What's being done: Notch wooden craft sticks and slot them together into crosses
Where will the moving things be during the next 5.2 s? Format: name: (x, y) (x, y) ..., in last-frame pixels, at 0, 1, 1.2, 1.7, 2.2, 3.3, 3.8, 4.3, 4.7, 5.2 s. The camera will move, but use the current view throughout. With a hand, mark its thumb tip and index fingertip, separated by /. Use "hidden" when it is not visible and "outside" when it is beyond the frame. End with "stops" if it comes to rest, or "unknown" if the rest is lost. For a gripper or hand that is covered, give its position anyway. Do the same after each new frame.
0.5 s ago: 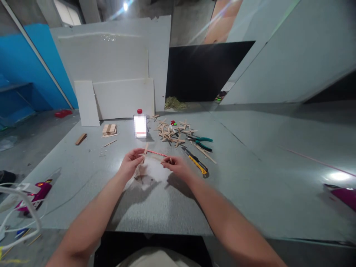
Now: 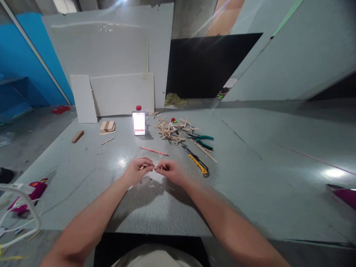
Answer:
notched wooden craft stick: (152, 168) (153, 168) (152, 168) (150, 167) (154, 170) (156, 168) (155, 175) (147, 159) (135, 150) (147, 157)
notched wooden craft stick: (158, 168) (156, 164) (156, 165) (155, 166) (155, 169) (157, 169) (155, 174) (145, 162) (136, 153) (145, 162)
notched wooden craft stick: hidden hidden hidden hidden hidden hidden hidden (140, 174) (145, 171) (155, 167)
left hand: (155, 167)/(153, 168) (150, 165)/(152, 162) (150, 164)/(153, 162) (150, 165)/(153, 155) (153, 168)/(153, 153) (157, 173)/(156, 164) (157, 175)/(161, 168) (146, 165)/(146, 161) (133, 150)/(135, 149) (146, 158)/(148, 158)
right hand: (154, 171)/(156, 172) (160, 167)/(160, 165) (160, 167)/(160, 165) (161, 168)/(159, 167) (158, 170)/(155, 170) (159, 169)/(155, 168) (159, 170)/(156, 174) (162, 165)/(158, 150) (147, 169)/(147, 171) (159, 169)/(161, 169)

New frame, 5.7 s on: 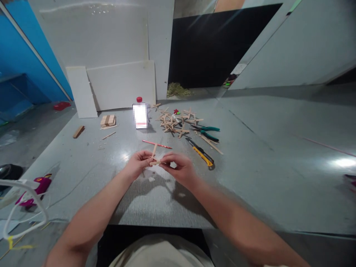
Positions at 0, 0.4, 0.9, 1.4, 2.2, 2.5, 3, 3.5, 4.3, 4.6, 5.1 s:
notched wooden craft stick: (154, 153) (158, 158) (159, 157) (159, 159) (160, 158) (161, 161) (162, 162) (163, 163) (166, 168) (166, 170) (167, 175)
notched wooden craft stick: (152, 159) (155, 163) (156, 159) (157, 161) (156, 162) (157, 164) (157, 165) (159, 168) (161, 171) (161, 172) (161, 174)
notched wooden craft stick: (160, 162) (160, 166) (161, 163) (161, 165) (162, 165) (161, 166) (162, 170) (164, 173) (164, 177) (162, 177) (161, 175)
left hand: (153, 156)/(154, 156) (159, 164)/(158, 162) (157, 163)/(156, 156) (159, 164)/(158, 158) (160, 164)/(161, 160) (161, 164)/(162, 161) (161, 167)/(163, 163) (163, 171)/(164, 164) (164, 175)/(166, 171) stops
right hand: (159, 164)/(159, 164) (156, 166)/(155, 165) (159, 162)/(159, 160) (160, 164)/(160, 162) (160, 164)/(160, 162) (160, 164)/(160, 164) (162, 166)/(161, 165) (163, 167)/(163, 168) (164, 170)/(165, 172) (165, 169)/(165, 172) (167, 172)/(163, 171)

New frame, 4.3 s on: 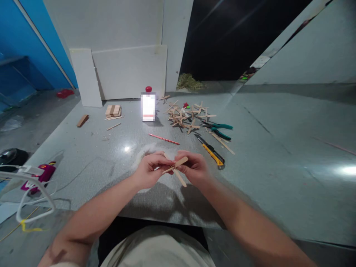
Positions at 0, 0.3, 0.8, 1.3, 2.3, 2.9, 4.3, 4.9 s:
notched wooden craft stick: (177, 165) (177, 166) (179, 173) (175, 166) (177, 160) (175, 157) (171, 162) (171, 159)
notched wooden craft stick: (179, 176) (177, 176) (175, 173) (173, 175) (180, 170) (180, 165) (176, 170) (176, 167)
left hand: (175, 172)/(177, 168) (174, 171)/(177, 169) (175, 174)/(181, 169) (169, 169)/(176, 164) (175, 170)/(176, 160) (174, 168)/(171, 158) (175, 170)/(170, 163) (173, 165)/(170, 162)
right hand: (176, 167)/(175, 168) (176, 166)/(175, 169) (179, 169)/(175, 168) (175, 167)/(172, 168) (178, 164)/(175, 163) (177, 159)/(174, 159) (175, 161)/(172, 160) (173, 157)/(172, 154)

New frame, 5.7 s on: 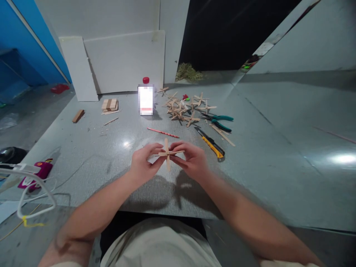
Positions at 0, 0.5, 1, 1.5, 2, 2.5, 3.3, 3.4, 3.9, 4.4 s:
notched wooden craft stick: (167, 154) (168, 146) (170, 146) (170, 147) (175, 150) (175, 154) (168, 156) stops
notched wooden craft stick: (167, 156) (166, 145) (167, 145) (166, 146) (169, 149) (170, 156) (170, 163) stops
left hand: (165, 155)/(163, 148) (166, 154)/(167, 150) (169, 154)/(168, 150) (170, 156)/(167, 152) (169, 162)/(165, 160) (169, 164)/(166, 162) (167, 159)/(164, 158) (165, 158)/(165, 157) (165, 158)/(167, 155) (167, 157)/(168, 155)
right hand: (168, 156)/(169, 155) (168, 151)/(170, 151) (169, 151)/(173, 150) (173, 151)/(176, 153) (178, 161)/(175, 164) unknown

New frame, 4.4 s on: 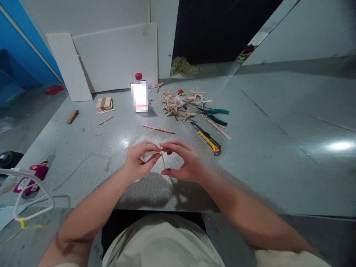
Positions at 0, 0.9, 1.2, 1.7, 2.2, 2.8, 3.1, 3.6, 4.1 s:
notched wooden craft stick: (160, 151) (159, 146) (158, 145) (157, 144) (158, 144) (157, 147) stops
notched wooden craft stick: (163, 159) (160, 148) stops
left hand: (160, 154)/(161, 153) (158, 149)/(159, 146) (157, 146)/(159, 143) (155, 145)/(156, 136) (162, 153)/(164, 143) (162, 151)/(161, 145) stops
right hand: (160, 174)/(158, 145) (163, 157)/(157, 144) (165, 146)/(156, 143) stops

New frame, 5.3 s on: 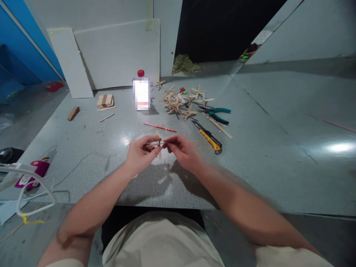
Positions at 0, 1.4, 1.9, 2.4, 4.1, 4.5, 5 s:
notched wooden craft stick: (160, 145) (187, 87) hidden hidden hidden hidden hidden
notched wooden craft stick: (160, 145) (187, 87) hidden hidden hidden hidden hidden
notched wooden craft stick: (162, 145) (188, 86) hidden hidden hidden hidden hidden
left hand: (161, 147)/(160, 141) (137, 128)/(134, 127) (135, 127)/(133, 125) (134, 126)/(132, 125) (136, 127)/(134, 124) (133, 127)/(130, 124) (106, 117)/(101, 114)
right hand: (165, 144)/(164, 144) (188, 85)/(189, 84) unknown

